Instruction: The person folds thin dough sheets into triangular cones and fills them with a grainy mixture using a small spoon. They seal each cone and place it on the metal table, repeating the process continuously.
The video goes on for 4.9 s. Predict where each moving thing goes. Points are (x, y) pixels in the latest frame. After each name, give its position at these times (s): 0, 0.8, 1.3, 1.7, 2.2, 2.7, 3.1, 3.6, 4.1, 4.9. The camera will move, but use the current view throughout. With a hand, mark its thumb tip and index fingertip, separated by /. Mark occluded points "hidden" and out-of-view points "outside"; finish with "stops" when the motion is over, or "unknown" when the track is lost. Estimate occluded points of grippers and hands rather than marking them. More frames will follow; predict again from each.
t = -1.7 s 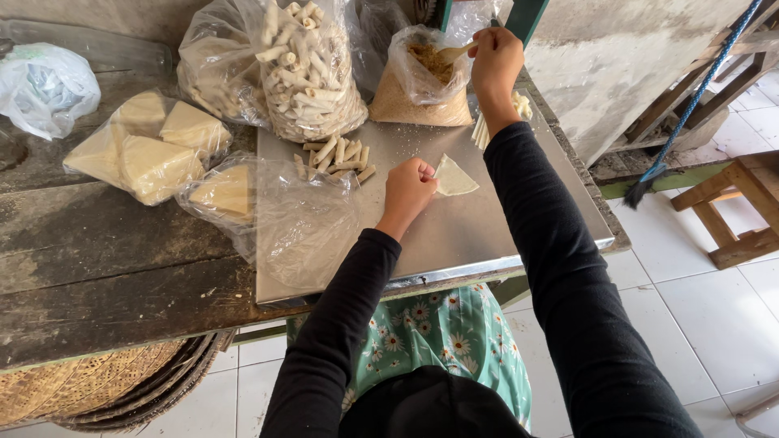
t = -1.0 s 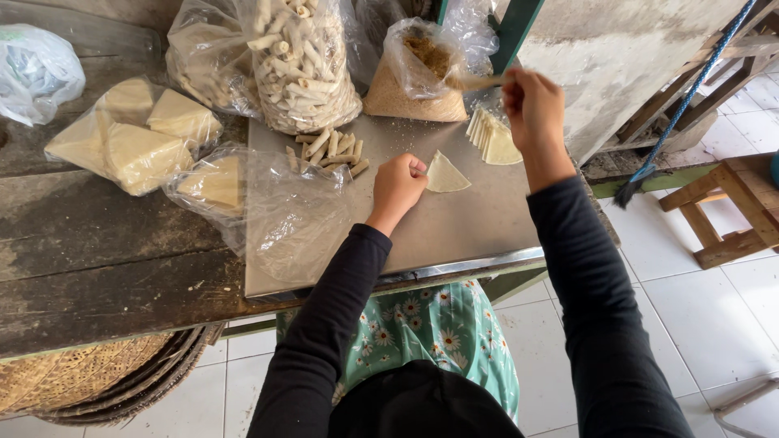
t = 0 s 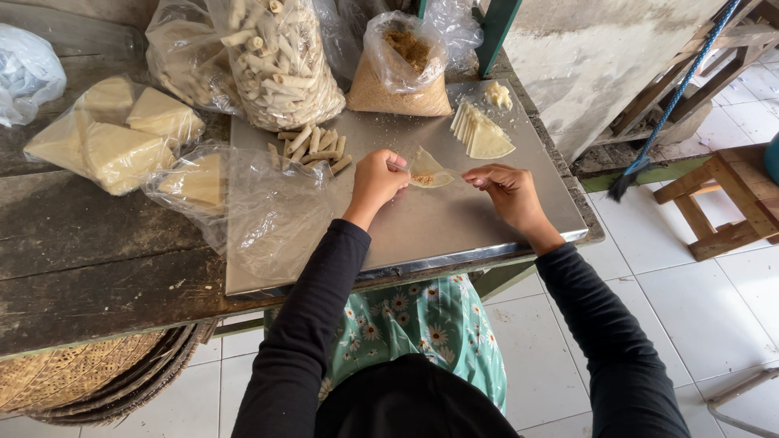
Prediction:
small spoon: (450, 178) (426, 34) (410, 54) stops
left hand: (404, 176)/(403, 165) (411, 170)/(408, 164) (419, 175)/(413, 165) (419, 177)/(414, 165) (420, 175)/(415, 167) (417, 178)/(412, 175) (417, 169)/(414, 168) (416, 182)/(406, 181) (415, 166)/(407, 162) (416, 167)/(411, 164)
right hand: (477, 180)/(468, 175) (434, 36)/(432, 19) (442, 163)/(449, 160) (441, 171)/(449, 169) (425, 178)/(424, 167) (424, 183)/(420, 175) (426, 171)/(426, 169) (428, 176)/(427, 172) (419, 167)/(428, 161) (426, 170)/(429, 162)

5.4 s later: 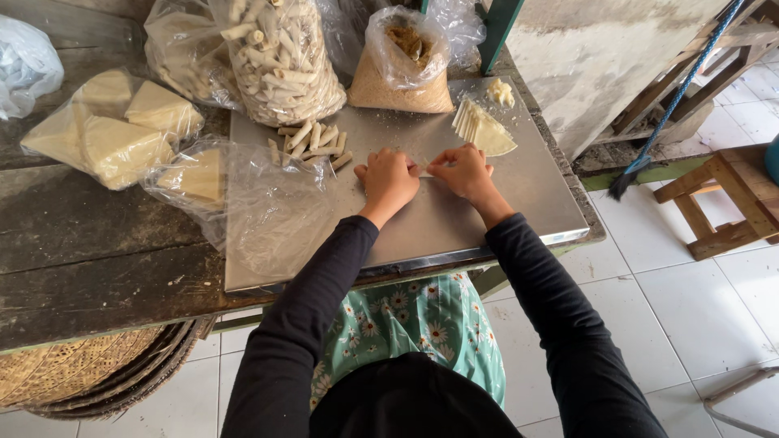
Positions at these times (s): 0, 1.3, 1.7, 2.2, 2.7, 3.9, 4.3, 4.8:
small spoon: (417, 50) (417, 50) (417, 50) (417, 50) (417, 50) (412, 26) (414, 35) (458, 51)
thin triangular dough sheet: hidden (484, 135) (486, 136) (496, 106) (436, 141) (416, 141) (413, 145) (411, 150)
left hand: (416, 171)/(409, 169) (306, 123)/(295, 124) (449, 152)/(452, 142) (473, 152)/(467, 150) (385, 135)/(384, 129) (399, 154)/(391, 153) stops
right hand: (429, 171)/(435, 166) (469, 163)/(476, 153) (495, 128)/(498, 127) (518, 73)/(520, 75) (434, 122)/(434, 119) (410, 2)/outside (431, 2)/(423, 10) (493, 24)/(479, 29)

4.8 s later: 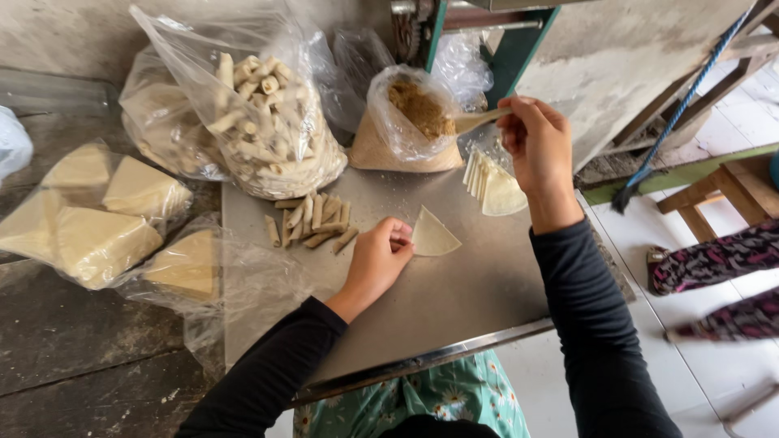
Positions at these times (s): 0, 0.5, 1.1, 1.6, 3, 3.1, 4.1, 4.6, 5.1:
small spoon: (476, 119) (456, 229) (440, 250) (475, 215) (406, 122) stops
left hand: (412, 244)/(407, 233) (411, 246)/(406, 234) (410, 244)/(405, 234) (412, 239)/(409, 233) (425, 254)/(423, 247) (426, 257)/(424, 247) (427, 240)/(419, 233) (415, 242)/(413, 243) (418, 241)/(414, 237)
right hand: (521, 103)/(506, 107) (484, 221)/(473, 220) (465, 267)/(452, 258) (503, 229)/(499, 224) (449, 241)/(458, 241) (447, 241)/(457, 240) (428, 236)/(434, 232) (432, 242)/(434, 237) (432, 236)/(435, 232)

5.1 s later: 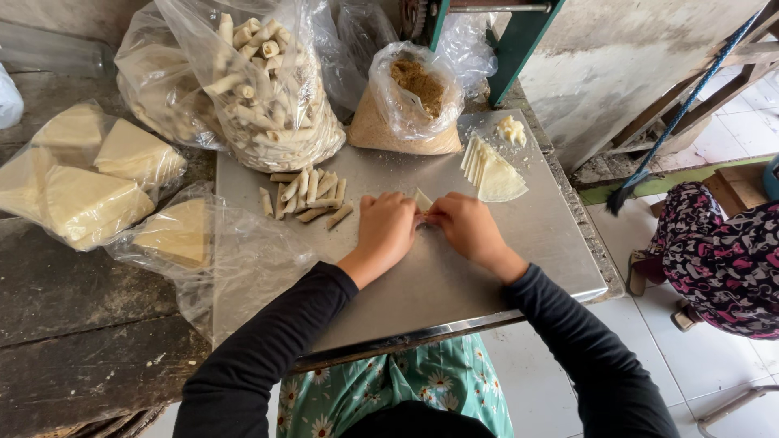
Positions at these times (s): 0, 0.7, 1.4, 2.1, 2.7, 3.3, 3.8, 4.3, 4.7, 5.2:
thin triangular dough sheet: (422, 209) (426, 212) (422, 211) (422, 203) (424, 196) (424, 185) (419, 175) hidden hidden hidden
thin triangular dough sheet: hidden hidden hidden hidden hidden hidden hidden (486, 172) (467, 199) (431, 213)
left hand: (417, 222)/(413, 218) (424, 221)/(418, 217) (420, 210)/(412, 207) (414, 200)/(409, 200) (412, 204)/(412, 199) (416, 190)/(417, 185) (414, 182)/(407, 183) (326, 196)/(319, 191) (297, 193)/(295, 185) (422, 223)/(399, 214)
right hand: (432, 218)/(434, 214) (433, 215)/(435, 208) (430, 210)/(434, 206) (430, 199)/(427, 195) (451, 205)/(422, 192) (479, 167)/(448, 158) (483, 213)/(488, 201) (484, 197)/(489, 200) (457, 190)/(461, 187) (453, 147)/(467, 145)

